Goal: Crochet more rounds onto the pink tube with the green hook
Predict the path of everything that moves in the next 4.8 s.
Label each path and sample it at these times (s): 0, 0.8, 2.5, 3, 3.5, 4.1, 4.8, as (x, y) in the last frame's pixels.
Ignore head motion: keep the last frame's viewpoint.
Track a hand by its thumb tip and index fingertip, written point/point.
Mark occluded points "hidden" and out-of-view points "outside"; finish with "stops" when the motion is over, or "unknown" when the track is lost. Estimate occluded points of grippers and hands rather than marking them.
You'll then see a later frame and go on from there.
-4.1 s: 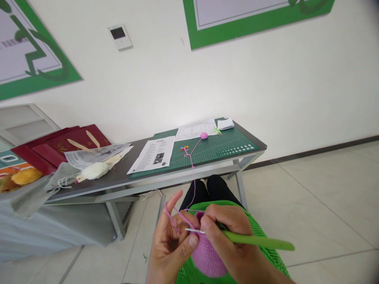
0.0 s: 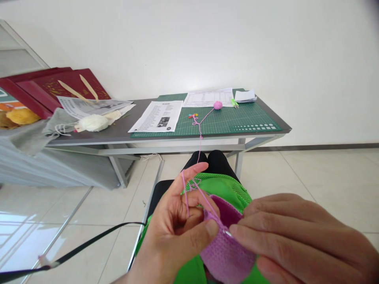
pink crocheted tube: (228, 246) (228, 239) (230, 251) (233, 252) (236, 257) (222, 244) (225, 230)
green crochet hook: hidden (277, 251) hidden (275, 258) (271, 251) (268, 242) (277, 245)
left hand: (222, 215)/(206, 168) (232, 214)/(214, 167) (238, 245)/(232, 182) (237, 250)/(235, 186) (242, 260)/(245, 195) (234, 224)/(223, 179) (226, 210)/(192, 154)

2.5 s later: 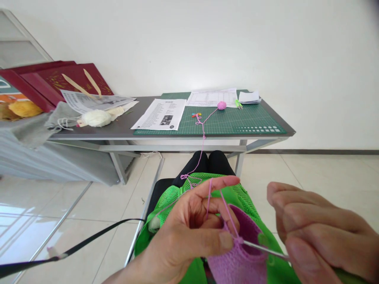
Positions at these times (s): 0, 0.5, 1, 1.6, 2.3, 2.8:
pink crocheted tube: (238, 252) (241, 254) (244, 258) (229, 245) (232, 231) (239, 243)
green crochet hook: hidden (287, 262) (282, 254) (278, 245) (288, 248) (299, 249)
left hand: (247, 246)/(239, 183) (246, 251)/(241, 186) (251, 262)/(252, 197) (242, 225)/(230, 180) (234, 211)/(197, 153) (236, 215)/(209, 156)

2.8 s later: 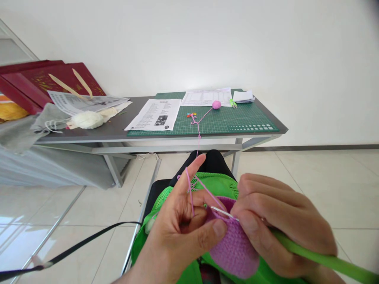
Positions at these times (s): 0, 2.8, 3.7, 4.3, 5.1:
pink crocheted tube: (233, 243) (235, 239) (243, 242) (246, 248) (207, 201)
green crochet hook: (290, 246) (260, 251) (266, 267) (280, 261) (262, 234)
left hand: (230, 215)/(204, 156) (236, 228)/(211, 163) (250, 240)/(231, 177) (248, 253)/(236, 180) (219, 194)/(187, 155)
right hand: (240, 201)/(243, 238) (229, 265)/(247, 266) (265, 283)/(261, 270) (247, 264)/(264, 257) (212, 192)/(222, 215)

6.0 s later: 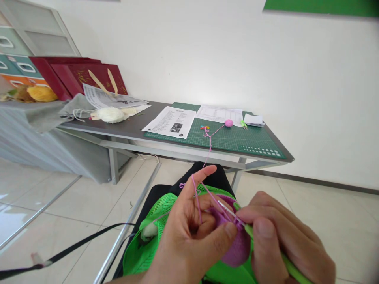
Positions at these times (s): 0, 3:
pink crocheted tube: (235, 238) (259, 260)
green crochet hook: (278, 256) (304, 249)
left hand: (242, 218)/(214, 169) outside/(248, 195)
right hand: (253, 218)/(239, 231) (305, 238)/(271, 235)

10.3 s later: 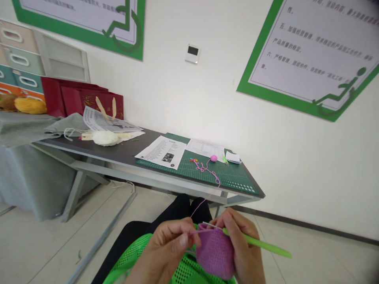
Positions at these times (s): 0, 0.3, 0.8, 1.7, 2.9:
pink crocheted tube: (215, 252) (206, 249) (211, 239) (214, 245) (211, 248)
green crochet hook: (249, 240) (242, 246) (248, 263) (253, 277) (252, 275)
left hand: (192, 228)/(196, 239) (194, 218)/(198, 206) (210, 231)/(202, 204) (210, 233)/(206, 207) (211, 229)/(206, 207)
right hand: (221, 210)/(217, 239) (211, 213)/(212, 245) (214, 222)/(213, 242) (220, 227)/(220, 252) (221, 222)/(219, 246)

